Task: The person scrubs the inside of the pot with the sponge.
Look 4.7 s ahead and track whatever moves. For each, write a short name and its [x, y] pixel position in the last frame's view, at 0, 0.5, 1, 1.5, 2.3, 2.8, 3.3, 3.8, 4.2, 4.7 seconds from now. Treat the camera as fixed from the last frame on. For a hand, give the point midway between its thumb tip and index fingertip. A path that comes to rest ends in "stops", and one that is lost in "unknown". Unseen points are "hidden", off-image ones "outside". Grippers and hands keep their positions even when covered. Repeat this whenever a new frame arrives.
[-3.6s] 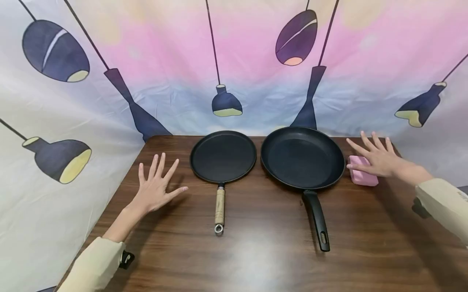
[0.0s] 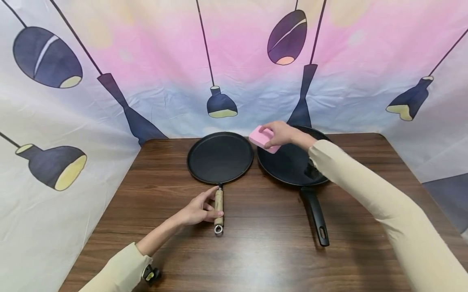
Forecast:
pink sponge: [265, 140] [238, 143] [236, 149] [234, 158] [224, 167] [224, 167] [220, 163] [218, 165] [220, 171] [232, 162]
right hand: [256, 138] [231, 144] [230, 151] [228, 160] [216, 169] [215, 171] [212, 165] [211, 168] [213, 175] [227, 165]

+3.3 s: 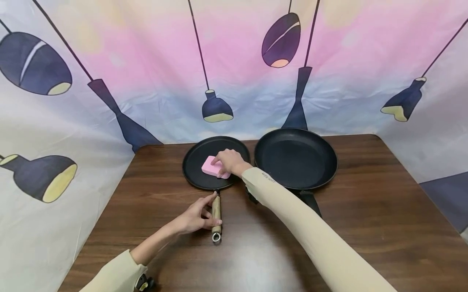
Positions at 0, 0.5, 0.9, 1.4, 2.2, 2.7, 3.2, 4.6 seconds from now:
pink sponge: [216, 167] [214, 169] [216, 176] [228, 167] [220, 175] [217, 177] [218, 177] [196, 160]
right hand: [208, 169] [208, 173] [210, 180] [224, 169] [216, 178] [214, 179] [214, 180] [191, 163]

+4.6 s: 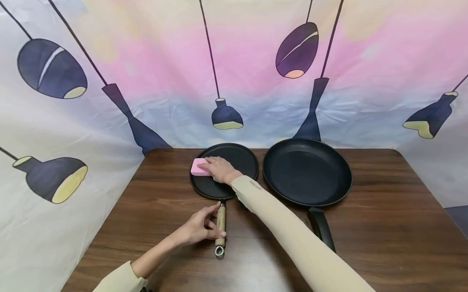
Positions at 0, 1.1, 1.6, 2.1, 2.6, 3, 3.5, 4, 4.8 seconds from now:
pink sponge: [204, 167] [234, 155] [240, 168] [230, 181] [211, 182] [205, 170] [216, 156] [216, 174] [217, 184]
right hand: [199, 170] [229, 156] [234, 170] [223, 184] [204, 186] [199, 173] [211, 158] [211, 177] [213, 188]

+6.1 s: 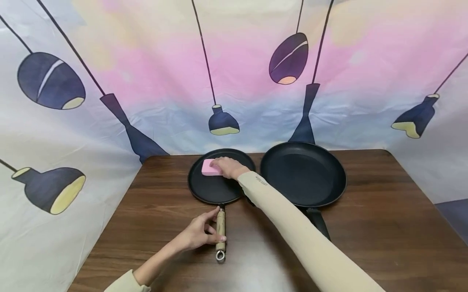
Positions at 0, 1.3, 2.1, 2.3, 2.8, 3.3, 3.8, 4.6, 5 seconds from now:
pink sponge: [214, 167] [224, 190] [229, 160] [232, 168] [230, 181] [236, 167] [232, 162] [234, 179] [227, 167]
right hand: [211, 169] [220, 193] [225, 162] [227, 170] [229, 185] [232, 168] [228, 163] [230, 182] [224, 169]

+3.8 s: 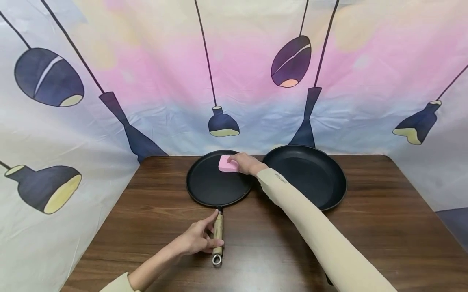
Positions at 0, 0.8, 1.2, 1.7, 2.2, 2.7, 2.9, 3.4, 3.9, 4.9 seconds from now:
pink sponge: [231, 164] [233, 181] [226, 169] [231, 164] [235, 179] [224, 182] [233, 168] [284, 158] [286, 167] [326, 163]
left hand: [215, 227] [214, 227] [215, 228] [214, 227] [214, 225] [214, 225] [219, 223] [284, 229] [323, 241] [321, 242]
right hand: [227, 165] [229, 184] [223, 171] [227, 166] [230, 181] [219, 184] [229, 171] [278, 158] [282, 169] [318, 160]

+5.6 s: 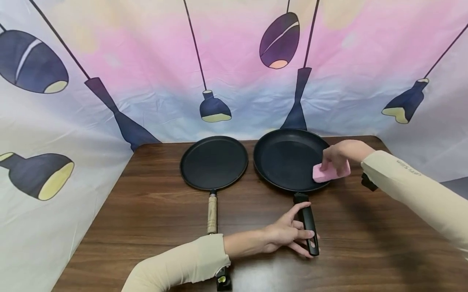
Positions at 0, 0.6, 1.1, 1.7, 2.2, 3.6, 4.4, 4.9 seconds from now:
pink sponge: [331, 170] [277, 169] [273, 146] [300, 144] [315, 162] hidden [306, 155] [309, 160]
right hand: [327, 172] [272, 171] [268, 145] [297, 143] [306, 164] unknown

